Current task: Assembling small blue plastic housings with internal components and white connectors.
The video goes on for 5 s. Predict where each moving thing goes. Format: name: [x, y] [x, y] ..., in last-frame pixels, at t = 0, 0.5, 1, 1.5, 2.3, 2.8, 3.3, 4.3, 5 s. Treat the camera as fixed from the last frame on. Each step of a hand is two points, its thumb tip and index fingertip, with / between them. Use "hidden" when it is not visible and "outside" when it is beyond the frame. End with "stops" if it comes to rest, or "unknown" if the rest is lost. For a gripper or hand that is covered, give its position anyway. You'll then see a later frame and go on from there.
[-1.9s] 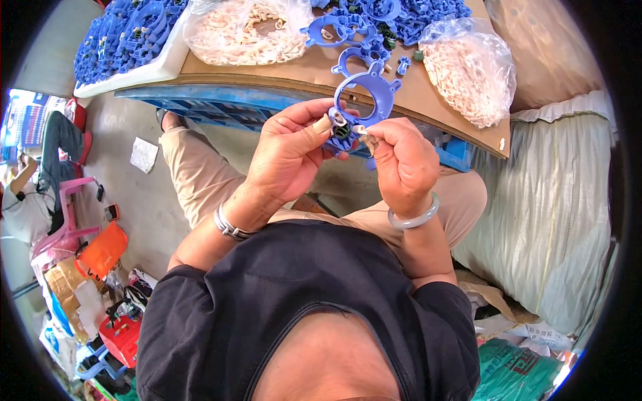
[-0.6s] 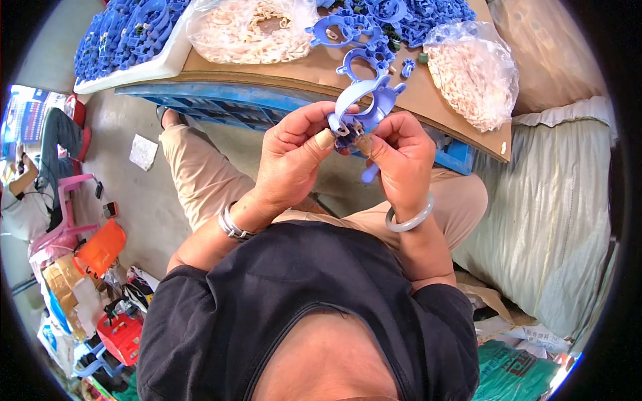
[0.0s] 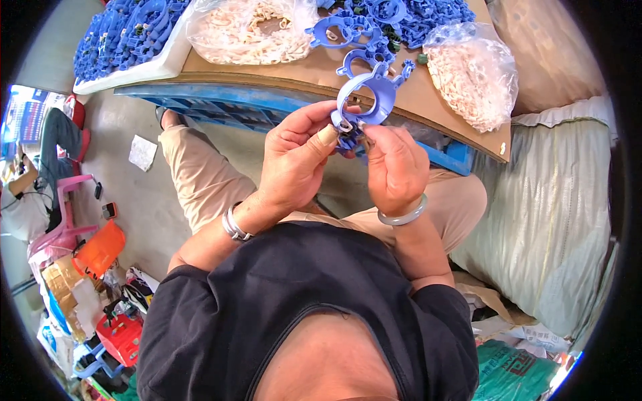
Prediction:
blue plastic ring housing: [361, 106] [359, 114] [356, 110] [350, 112] [361, 120] [358, 113] [362, 113] [359, 119] [354, 114]
white plastic connector: [361, 125] [362, 130] [363, 134] [363, 139] [357, 140] [359, 133] [363, 128] [351, 139] hidden
small blue plastic handle piece: [364, 159] [366, 162] [368, 164] [370, 167] hidden hidden [365, 171] [397, 166] [382, 166]
left hand: [331, 127]/[341, 100] [331, 130]/[340, 107] [328, 132]/[338, 108] [317, 129]/[333, 107] [325, 135]/[339, 112] [325, 135]/[338, 109] [338, 141]/[343, 110] [316, 119]/[339, 108] [327, 136]/[329, 116]
right hand: [370, 136]/[371, 126] [367, 149]/[360, 136] [362, 140]/[360, 132] [373, 150]/[378, 145] [369, 159]/[362, 148] [367, 147]/[370, 139] [367, 144]/[372, 141] [407, 113]/[370, 115] [386, 111]/[357, 117]

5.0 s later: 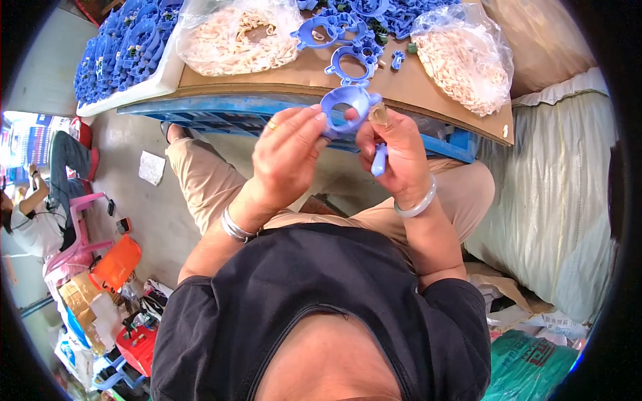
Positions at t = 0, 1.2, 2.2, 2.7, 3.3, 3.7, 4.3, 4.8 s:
blue plastic ring housing: [346, 111] [325, 125] [324, 124] [330, 127] [329, 131] [337, 134] [334, 130] [336, 120]
small blue plastic handle piece: [379, 160] [330, 147] [331, 144] [339, 138] [342, 146] [348, 151] [348, 145] [348, 139]
small blue plastic clip: [397, 60] [397, 60] [397, 60] [395, 61] [380, 82] [339, 129] [335, 136] [335, 123]
left hand: [322, 136]/[321, 116] [305, 123]/[313, 123] [301, 127]/[314, 128] [298, 128]/[310, 127] [303, 128]/[313, 131] [319, 129]/[327, 129] [319, 129]/[326, 128] [313, 122]/[324, 122]
right hand: [378, 105]/[350, 114] [348, 145]/[342, 136] [336, 150]/[332, 134] [407, 71]/[403, 52] [393, 89]/[386, 78] [354, 136]/[347, 133] [353, 133]/[345, 124] [350, 135]/[365, 66]

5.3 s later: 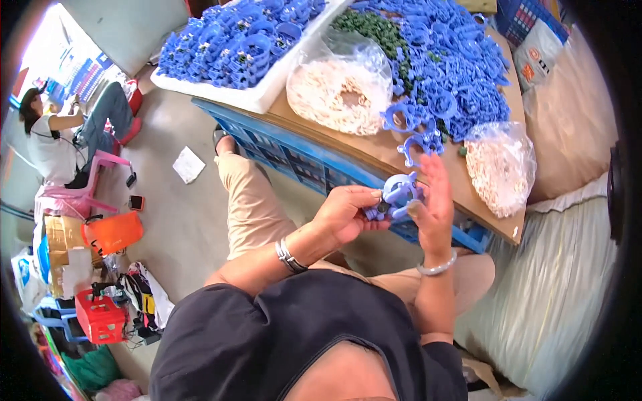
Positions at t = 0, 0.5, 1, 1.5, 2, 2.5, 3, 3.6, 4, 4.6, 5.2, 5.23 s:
blue plastic ring housing: [395, 196] [253, 25] outside outside hidden hidden hidden hidden hidden hidden hidden hidden
blue plastic ring housing: [419, 147] [419, 147] [419, 147] [419, 147] [419, 147] [425, 137] [472, 126] [390, 162] [369, 153] [376, 163] [392, 175] [393, 175]
blue plastic ring housing: [403, 116] [403, 116] [403, 116] [403, 116] [403, 116] [403, 116] [401, 97] stops
dark green plastic insert: [462, 151] [462, 151] [462, 151] [462, 151] [462, 151] [462, 151] [462, 151] [462, 151] [467, 153] [474, 155] [417, 190] [414, 193]
left hand: [376, 191]/[383, 195] [239, 35]/[239, 32] outside [298, 0]/[295, 1] [343, 211]/[347, 206] [387, 184]/[391, 172] [401, 119]/[403, 109] [391, 185]/[382, 131] [368, 155]/[375, 136] [346, 135]/[387, 147] [370, 149]/[401, 163] [370, 149]/[400, 163]
right hand: [408, 204]/[432, 158] [447, 189]/[452, 170] [438, 190]/[442, 173] [436, 191]/[439, 175] [430, 169]/[437, 148] [427, 155]/[427, 144] [485, 143]/[482, 130] [396, 182]/[391, 174] [453, 157]/[453, 143] [476, 159]/[478, 149] [424, 182]/[416, 177] [421, 184]/[415, 178]

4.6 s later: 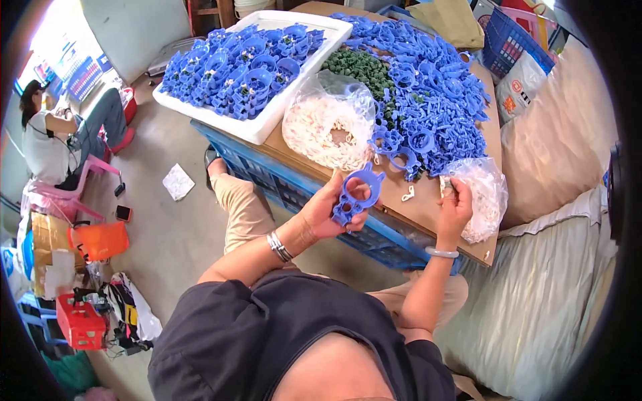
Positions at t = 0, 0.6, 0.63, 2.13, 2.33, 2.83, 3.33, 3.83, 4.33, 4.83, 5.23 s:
blue plastic ring housing: [357, 194] [374, 205] [374, 206] [368, 203] [373, 206] [370, 205] [350, 198] [311, 187] [310, 187] [327, 193] [352, 204]
dark green plastic insert: [447, 186] [393, 218] [391, 221] [357, 218] [362, 222] [358, 220] [343, 212] [310, 203] [308, 203] [323, 207] [346, 220]
white plastic connector: hidden hidden hidden hidden hidden hidden hidden hidden hidden [352, 176] [348, 207]
left hand: [332, 169]/[368, 180] [352, 181]/[379, 195] [352, 182]/[379, 194] [342, 179]/[373, 190] [349, 183]/[376, 187] [349, 184]/[377, 192] [326, 177]/[353, 184] [292, 174]/[314, 176] [290, 174]/[312, 176] [306, 176]/[331, 180] [331, 185]/[355, 191]
right hand: [449, 190]/[451, 181] [399, 212]/[393, 207] [397, 214]/[391, 208] [376, 226]/[378, 218] [371, 227]/[373, 220] [371, 231]/[375, 225] [379, 206]/[381, 194] [335, 136]/[336, 137] [341, 122]/[345, 122] [363, 174]/[359, 169] [357, 206]/[356, 203]

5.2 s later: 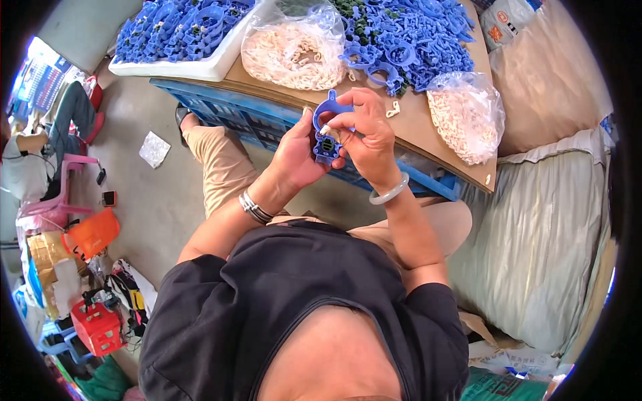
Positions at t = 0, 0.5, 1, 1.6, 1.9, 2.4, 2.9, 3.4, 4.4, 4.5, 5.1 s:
blue plastic ring housing: [330, 125] [326, 127] [325, 124] [325, 123] [324, 119] [324, 113] [332, 121] [329, 127] [334, 137] [332, 136] [334, 127]
left hand: [305, 111]/[332, 113] [301, 110]/[329, 111] [299, 108]/[329, 106] [299, 108]/[331, 107] [296, 107]/[326, 98] [294, 107]/[319, 92] [309, 107]/[335, 109] [310, 112]/[329, 122] [320, 118]/[335, 127] [319, 119]/[333, 128] [306, 110]/[331, 126]
right hand: [336, 127]/[334, 123] [331, 137]/[325, 136] [329, 143]/[325, 139] [330, 144]/[327, 133] [327, 143]/[330, 135] [328, 140]/[328, 131] [338, 131]/[337, 126] [333, 130]/[335, 127] [343, 134]/[341, 127] [345, 130]/[344, 121] [496, 125]/[496, 118]

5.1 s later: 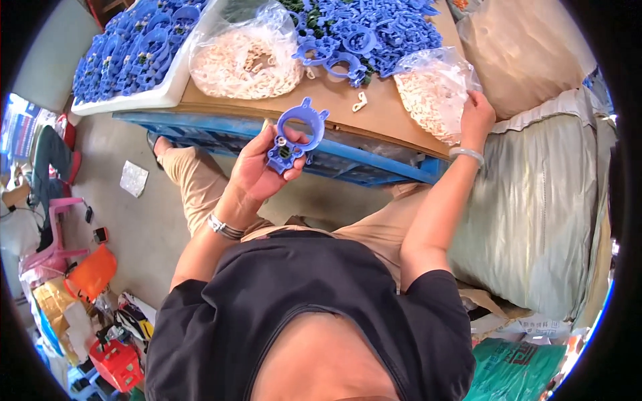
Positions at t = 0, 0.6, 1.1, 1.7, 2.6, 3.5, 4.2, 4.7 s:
blue plastic ring housing: [296, 134] [293, 136] [292, 128] [278, 123] [276, 121] [286, 124] [289, 124] [295, 127]
white plastic connector: [281, 141] [280, 145] [281, 139] [269, 135] [267, 135] [280, 140] [282, 139] hidden
white plastic connector: hidden hidden [365, 102] [308, 132] [312, 131] [297, 136] stops
left hand: [264, 122]/[293, 134] [259, 123]/[295, 132] [261, 123]/[299, 122] [248, 119]/[283, 117] [242, 122]/[280, 117] [265, 130]/[290, 119] [268, 128]/[292, 116] [282, 144]/[290, 118]
right hand: [472, 98]/[471, 91] [457, 94]/[455, 90] [378, 108]/[368, 92] [315, 134]/[305, 122] [319, 134]/[316, 121] [311, 139]/[304, 133] [313, 145]/[303, 138] [308, 136]/[309, 133]

